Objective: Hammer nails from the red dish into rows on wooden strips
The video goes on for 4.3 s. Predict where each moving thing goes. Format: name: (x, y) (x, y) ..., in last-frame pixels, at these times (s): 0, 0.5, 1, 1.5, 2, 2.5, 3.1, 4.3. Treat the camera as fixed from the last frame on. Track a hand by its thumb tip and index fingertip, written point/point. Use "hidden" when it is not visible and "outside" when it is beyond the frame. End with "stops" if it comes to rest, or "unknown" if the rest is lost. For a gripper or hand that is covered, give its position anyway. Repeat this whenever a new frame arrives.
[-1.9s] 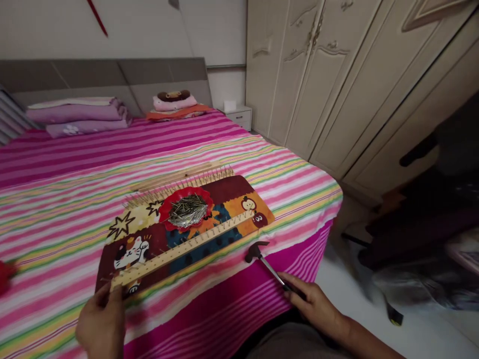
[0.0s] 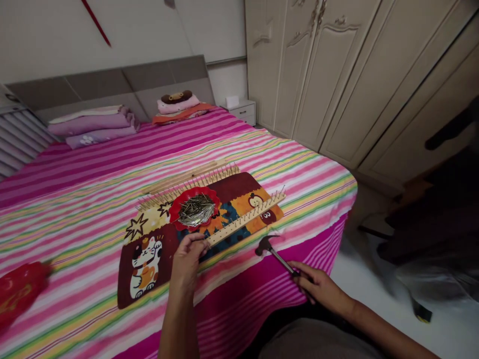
claw hammer: (281, 260) (284, 262) (283, 262) (284, 263) (285, 262) (285, 263) (259, 236) (285, 259)
metal nail: (206, 236) (228, 239) (227, 242) (226, 236) (224, 230) (228, 228) (232, 227) hidden
left hand: (207, 240)/(204, 236) (231, 245)/(227, 239) (229, 244)/(226, 239) (221, 246)/(224, 244) (225, 229)/(225, 226) (229, 227)/(229, 226) (230, 228)/(233, 229) unknown
right hand: (293, 277)/(285, 261) (294, 275)/(285, 262) (294, 275)/(285, 262) (293, 275)/(285, 261) (294, 276)/(286, 262) (294, 276)/(285, 261) (273, 254)/(260, 234) (295, 273)/(287, 259)

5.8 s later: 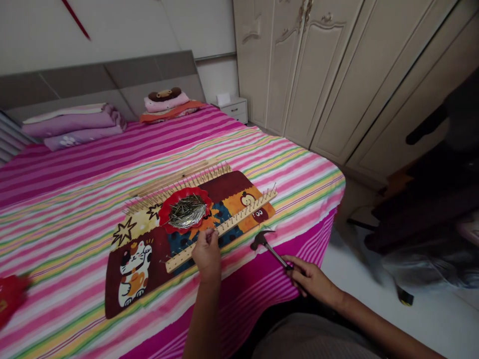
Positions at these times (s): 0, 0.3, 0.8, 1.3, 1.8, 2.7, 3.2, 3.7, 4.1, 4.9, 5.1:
claw hammer: (278, 257) (278, 258) (259, 245) (253, 246) (275, 259) (274, 258) (275, 259) (276, 259) (271, 259) (263, 259) (273, 260)
metal nail: hidden hidden hidden hidden hidden (195, 228) (208, 239) (208, 234) (211, 234) (210, 235) hidden
left hand: (215, 231)/(214, 230) (215, 230)/(214, 231) (217, 232)/(219, 232) (217, 234)/(219, 233) (188, 221)/(191, 219) (194, 231)/(191, 227) (208, 241)/(206, 238) (209, 235)/(207, 235) (211, 236)/(213, 237) (210, 237)/(211, 235) (192, 227)/(194, 224)
right hand: (287, 269)/(280, 257) (287, 270)/(280, 257) (273, 263)/(261, 244) (269, 265)/(254, 244) (285, 273)/(276, 259) (285, 272)/(276, 258) (285, 272)/(277, 259) (286, 272)/(277, 259) (281, 274)/(269, 257) (278, 276)/(263, 258) (284, 275)/(272, 261)

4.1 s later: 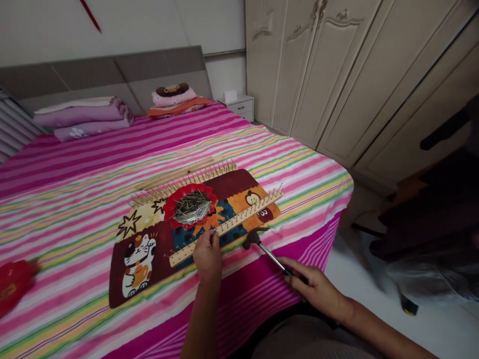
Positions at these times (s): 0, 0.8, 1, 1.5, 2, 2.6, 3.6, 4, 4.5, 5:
claw hammer: (275, 259) (267, 259) (276, 261) (275, 259) (275, 259) (275, 259) (269, 261) (228, 245) (268, 264) (273, 260)
left hand: (215, 233)/(216, 234) (214, 234)/(215, 232) (197, 223)/(198, 220) (196, 218)/(197, 220) (203, 231)/(199, 231) (205, 236)/(204, 236) (207, 239)/(209, 238) (207, 240)/(210, 239) (206, 240)/(205, 237) (193, 216)/(195, 216)
right hand: (285, 275)/(273, 258) (283, 277)/(267, 258) (287, 276)/(275, 261) (285, 272)/(276, 257) (285, 273)/(276, 260) (285, 273)/(275, 259) (280, 278)/(268, 260) (247, 261)/(231, 242) (283, 281)/(268, 262) (283, 275)/(273, 260)

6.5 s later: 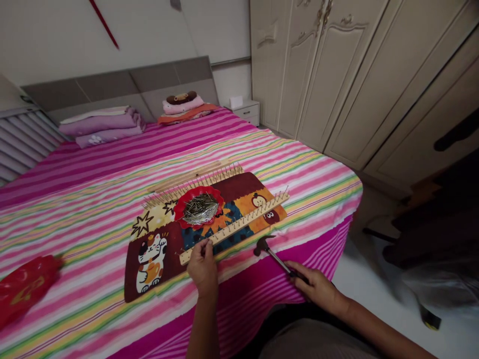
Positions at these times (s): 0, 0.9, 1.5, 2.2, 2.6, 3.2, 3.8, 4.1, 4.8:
claw hammer: (280, 262) (241, 255) (281, 262) stops
metal nail: hidden hidden hidden hidden (189, 226) (190, 259) (183, 282) (187, 274) (193, 253)
left hand: (208, 242)/(208, 241) (210, 244)/(211, 242) (196, 222)/(198, 221) (194, 221)/(196, 223) (186, 230)/(185, 233) (187, 259)/(185, 267) (184, 282)/(181, 292) (184, 276)/(182, 283) (191, 256)/(189, 256)
right hand: (291, 277)/(280, 263) (260, 272)/(241, 250) (293, 276)/(281, 262) stops

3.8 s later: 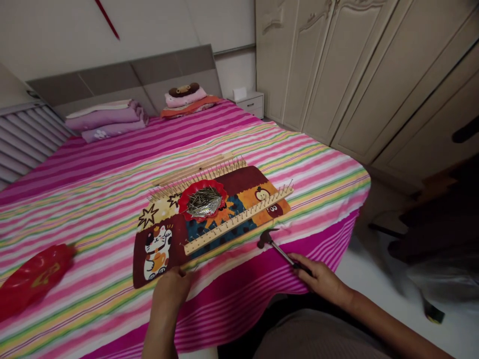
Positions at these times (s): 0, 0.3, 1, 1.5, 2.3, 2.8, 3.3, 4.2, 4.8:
claw hammer: (284, 254) (284, 255) (284, 255) (284, 255) (283, 256) (235, 243) (268, 254) (283, 253) (283, 253)
metal nail: (189, 271) (192, 263) (198, 244) (204, 239) (208, 236) (210, 238) (208, 237) hidden hidden
left hand: (189, 271)/(186, 280) (189, 266)/(188, 272) (195, 246)/(194, 246) (203, 240)/(202, 242) (207, 236)/(207, 235) (208, 238)/(209, 237) (209, 239)/(208, 237) (198, 213)/(200, 215) (195, 237)/(194, 231)
right hand: (295, 269)/(285, 255) (295, 269)/(285, 255) (295, 269)/(284, 255) (296, 269)/(284, 255) (294, 272)/(284, 257) (251, 259)/(236, 240) (285, 272)/(267, 253) (294, 267)/(284, 253) (295, 267)/(285, 253)

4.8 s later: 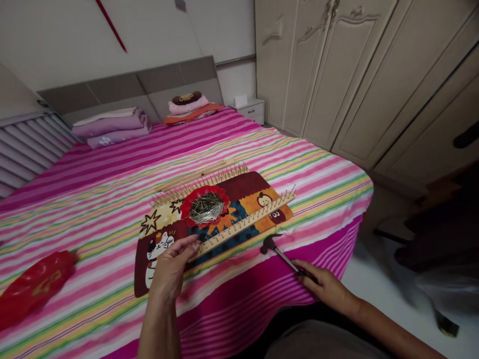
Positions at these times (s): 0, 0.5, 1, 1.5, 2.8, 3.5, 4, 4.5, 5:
claw hammer: (287, 260) (287, 261) (287, 260) (241, 253) (287, 260) stops
metal nail: hidden hidden hidden hidden hidden (188, 246) (182, 274) (184, 265) (193, 251)
left hand: (198, 244)/(196, 237) (200, 246)/(197, 243) (202, 246)/(201, 244) (205, 248)/(206, 249) (197, 221)/(200, 224) (187, 246)/(186, 249) (177, 282)/(176, 289) (181, 265)/(182, 268) (192, 252)/(191, 251)
right hand: (299, 275)/(288, 261) (299, 276)/(289, 261) (299, 277)/(289, 262) (259, 272)/(243, 253) (299, 273)/(289, 261) stops

